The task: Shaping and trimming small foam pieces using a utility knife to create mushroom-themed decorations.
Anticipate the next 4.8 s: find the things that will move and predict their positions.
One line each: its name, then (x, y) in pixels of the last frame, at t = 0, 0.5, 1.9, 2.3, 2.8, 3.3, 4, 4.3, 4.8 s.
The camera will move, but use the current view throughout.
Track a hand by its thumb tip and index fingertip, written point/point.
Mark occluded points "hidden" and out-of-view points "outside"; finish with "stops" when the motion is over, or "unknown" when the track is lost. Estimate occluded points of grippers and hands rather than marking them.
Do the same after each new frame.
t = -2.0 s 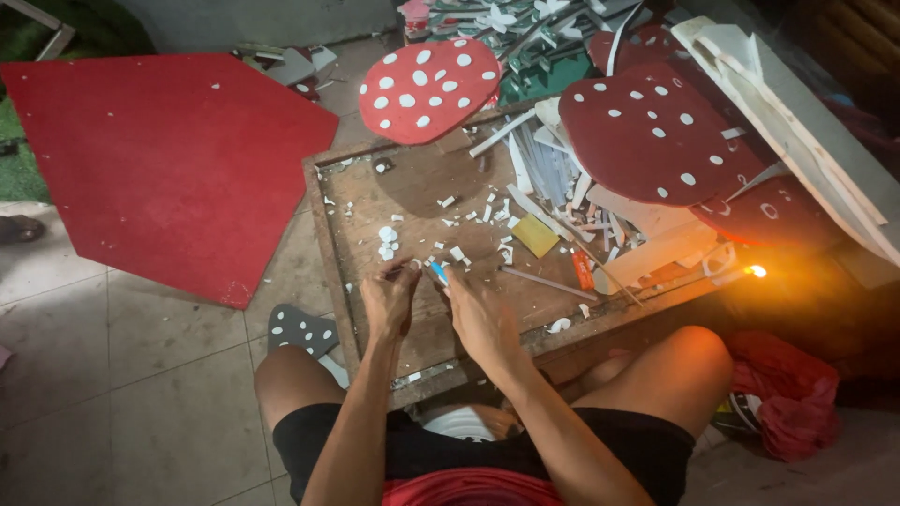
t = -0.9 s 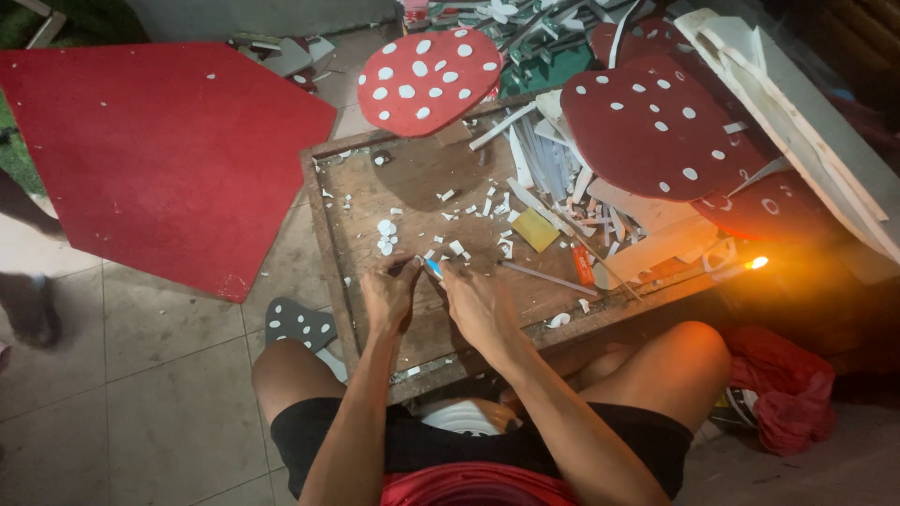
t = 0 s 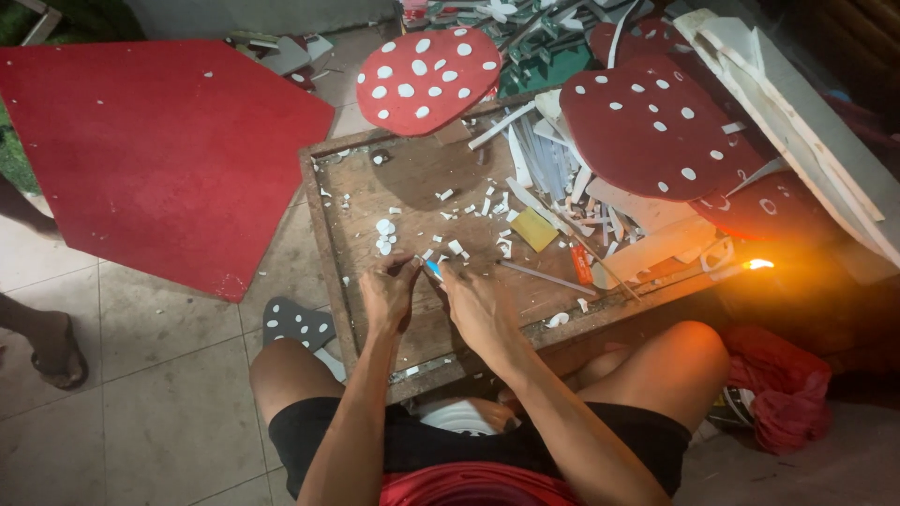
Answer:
blue utility knife: (435, 268) (432, 269) (440, 276) (482, 282) (536, 303) stops
yellow and grey sandpaper piece: (533, 231) (533, 231) (533, 231) (533, 231) (533, 231) (533, 231) (533, 231) (530, 232) (535, 204)
left hand: (417, 263)/(414, 255) (418, 262)/(413, 256) (422, 268)/(418, 265) (406, 257)/(401, 248) (417, 266)/(413, 250) (432, 252)/(427, 242) (417, 272)/(411, 269) (433, 272)/(427, 266) (434, 265)/(429, 261)
right hand: (444, 286)/(442, 283) (439, 287)/(439, 277) (444, 293)/(445, 280) (482, 303)/(480, 275) (577, 264)/(584, 254) (580, 265)/(587, 259) (561, 266)/(567, 264) (541, 248)/(545, 242) (551, 209)/(551, 208)

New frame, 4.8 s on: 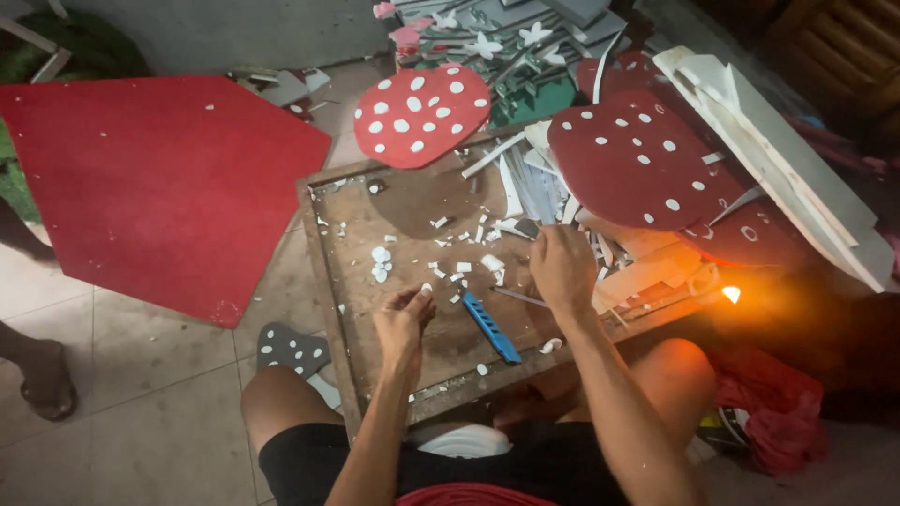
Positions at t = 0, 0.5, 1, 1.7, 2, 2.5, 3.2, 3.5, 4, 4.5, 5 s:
yellow and grey sandpaper piece: (526, 229) (449, 272) (445, 272) (457, 255) (451, 254) (449, 266) (459, 251) (450, 261) (446, 260) (456, 275) (446, 256)
small white foam piece: (426, 288) (438, 278) (434, 271) (443, 267) (446, 269) (436, 260) (451, 269) (446, 267) (437, 253) (439, 268) (444, 266)
left hand: (428, 290)/(424, 286) (444, 280)/(438, 279) (438, 276)/(433, 275) (448, 279)/(439, 268) (450, 277)/(443, 265) (442, 267)/(431, 257) (451, 275)/(442, 264) (450, 272)/(444, 266) (443, 258)/(435, 250) (437, 271)/(431, 266) (445, 271)/(437, 262)
right hand: (541, 235)/(541, 233) (450, 290)/(457, 284) (437, 280)/(436, 266) (450, 269)/(447, 260) (450, 270)/(435, 269) (450, 282)/(436, 266) (470, 266)/(452, 255) (458, 279)/(446, 265) (445, 280)/(438, 267) (450, 284)/(440, 266) (438, 259)/(428, 246)

